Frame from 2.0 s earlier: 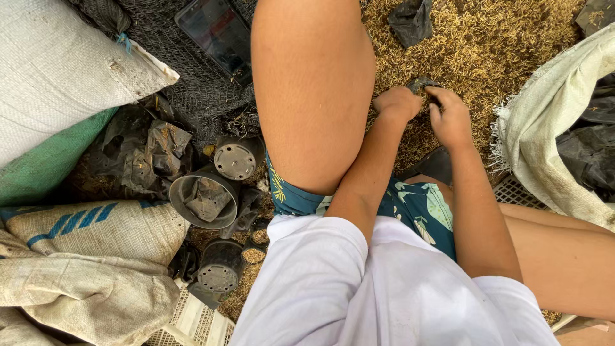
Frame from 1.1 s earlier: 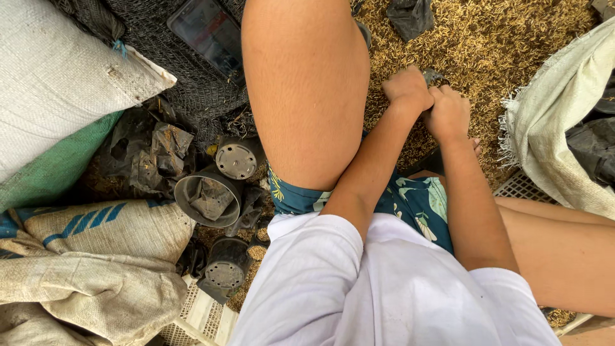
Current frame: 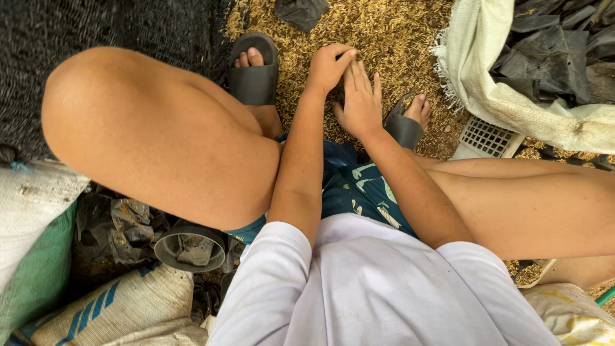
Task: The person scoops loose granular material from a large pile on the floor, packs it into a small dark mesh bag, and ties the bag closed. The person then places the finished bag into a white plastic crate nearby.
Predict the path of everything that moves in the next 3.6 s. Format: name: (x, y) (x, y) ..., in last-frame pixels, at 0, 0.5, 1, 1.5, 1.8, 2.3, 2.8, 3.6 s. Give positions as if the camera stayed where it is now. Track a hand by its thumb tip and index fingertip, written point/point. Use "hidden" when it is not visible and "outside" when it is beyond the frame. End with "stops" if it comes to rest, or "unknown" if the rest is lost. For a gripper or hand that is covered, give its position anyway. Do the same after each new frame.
small black planting bag: (346, 72) (358, 70) (352, 77) (346, 68) (350, 69) (349, 68) outside (544, 235)
left hand: (353, 54)/(353, 49) (348, 54)/(353, 49) (344, 62)/(344, 52) (337, 52)/(342, 51) (348, 54)/(346, 47) (346, 48)/(343, 41) outside (597, 150)/(584, 129)
right hand: (336, 105)/(351, 61) (374, 67)/(374, 51) (366, 80)/(364, 69) (349, 97)/(344, 67) (361, 103)/(360, 64) (364, 72)/(376, 56) outside (553, 245)/(534, 234)

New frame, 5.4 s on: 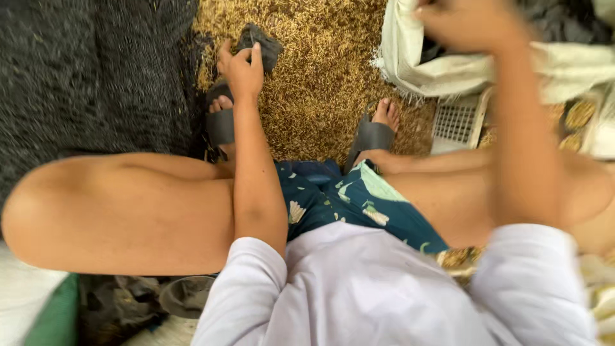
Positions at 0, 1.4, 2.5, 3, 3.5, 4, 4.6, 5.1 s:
small black planting bag: (259, 47) (280, 55) (266, 56) (260, 44) (287, 43) (311, 58) (317, 65) (313, 66)
left hand: (261, 50)/(260, 64) (267, 62)/(268, 49) (260, 64)/(249, 39) (260, 57)/(249, 25) (282, 56)/(279, 19) (302, 66)/(306, 34) (311, 74)/(308, 46) (307, 74)/(309, 46)
right hand: (420, 25)/(415, 0) (325, 97)/(361, 84) (306, 34)/(301, 37) (309, 57)/(296, 46) (319, 41)/(323, 20) (334, 61)/(340, 53) (328, 55)/(328, 42) (321, 76)/(308, 55)

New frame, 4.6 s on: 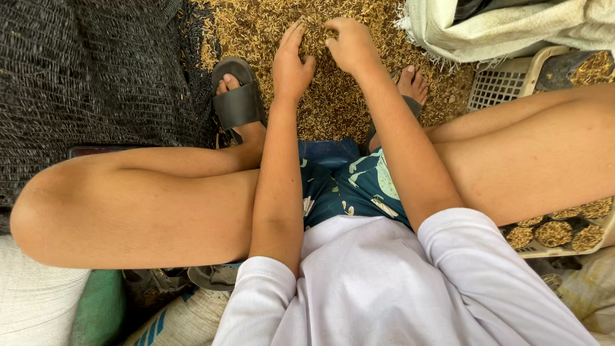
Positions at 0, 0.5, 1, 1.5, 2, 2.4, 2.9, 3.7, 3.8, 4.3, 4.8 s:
small black planting bag: (314, 42) (306, 44) (304, 34) (307, 31) (302, 38) (308, 38) (296, 44) (299, 38) (301, 34) (309, 29) (312, 33)
left hand: (306, 56)/(301, 24) (302, 57)/(302, 24) (294, 40)/(292, 50) (300, 50)/(298, 72) (306, 60)/(313, 77) (313, 64)/(313, 77) (281, 34)/(278, 31) (292, 28)/(290, 17) (292, 30)/(291, 20) (296, 40)/(284, 32) (309, 18)/(312, 13)
right hand: (325, 34)/(324, 18) (318, 58)/(302, 34) (307, 54)/(306, 51) (323, 57)/(322, 41) (311, 56)/(309, 52) (316, 58)/(312, 56) (307, 52)/(308, 40) (299, 77)/(295, 34) (303, 71)/(297, 33) (319, 32)/(321, 16) (302, 80)/(304, 30)

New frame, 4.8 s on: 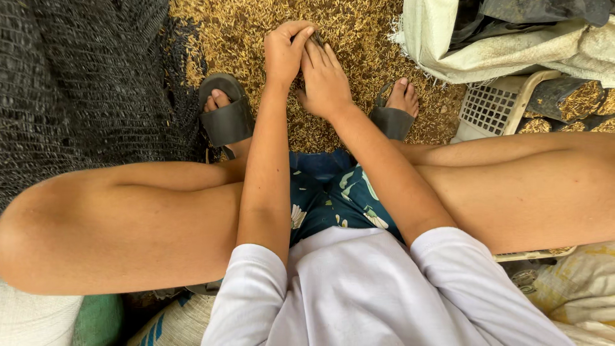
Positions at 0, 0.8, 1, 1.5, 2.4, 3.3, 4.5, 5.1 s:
small black planting bag: (311, 46) (307, 48) (307, 48) (306, 41) (306, 42) (308, 55) (310, 46) (296, 36)
left hand: (308, 30)/(312, 25) (286, 36)/(283, 28) (287, 35)/(280, 31) (294, 42)/(279, 47) (295, 51)/(279, 21) (269, 25)/(268, 15) (300, 56)/(290, 68) (290, 59)/(292, 68)
right hand: (300, 93)/(304, 42) (328, 36)/(326, 37) (322, 34)/(311, 40) (308, 49)/(326, 22) (329, 49)/(333, 55) (319, 54)/(324, 36) (326, 48)/(325, 43) (297, 59)/(298, 56)

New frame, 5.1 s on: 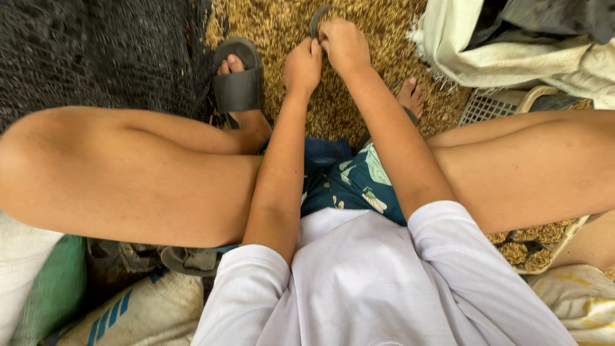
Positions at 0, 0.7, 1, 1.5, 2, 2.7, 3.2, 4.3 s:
small black planting bag: (325, 23) (319, 35) (334, 36) (323, 35) (330, 40) (331, 41) (333, 39) (330, 45)
left hand: (316, 45)/(315, 55) (313, 32)/(309, 40) (320, 19)/(314, 12) (317, 14)/(322, 2) (325, 14)/(330, 14) unknown
right hand: (323, 44)/(324, 42) (328, 71)/(318, 33) (348, 42)/(354, 26) (316, 65)/(329, 23) (333, 56)/(337, 24) (317, 72)/(340, 25) (350, 48)/(360, 30) unknown

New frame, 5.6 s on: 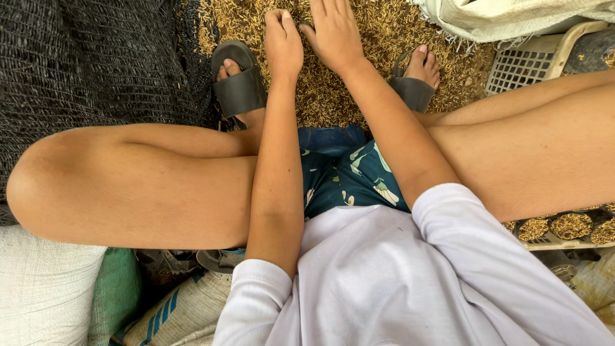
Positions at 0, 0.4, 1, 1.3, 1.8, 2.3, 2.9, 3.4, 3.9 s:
small black planting bag: (300, 19) (318, 15) (316, 18) (318, 19) (318, 19) (329, 23) (321, 18) (311, 17) (316, 16)
left hand: (286, 12)/(286, 12) (296, 10)/(289, 16) (290, 5)/(288, 2) (283, 10)/outside (278, 29)/(271, 15) (321, 10)/(312, 8) (308, 17)/(302, 12) (300, 8)/(298, 9) (288, 12)/outside
right hand: (304, 25)/outside (345, 33)/(350, 11) (368, 10)/(371, 28) (353, 44)/(356, 29) unknown

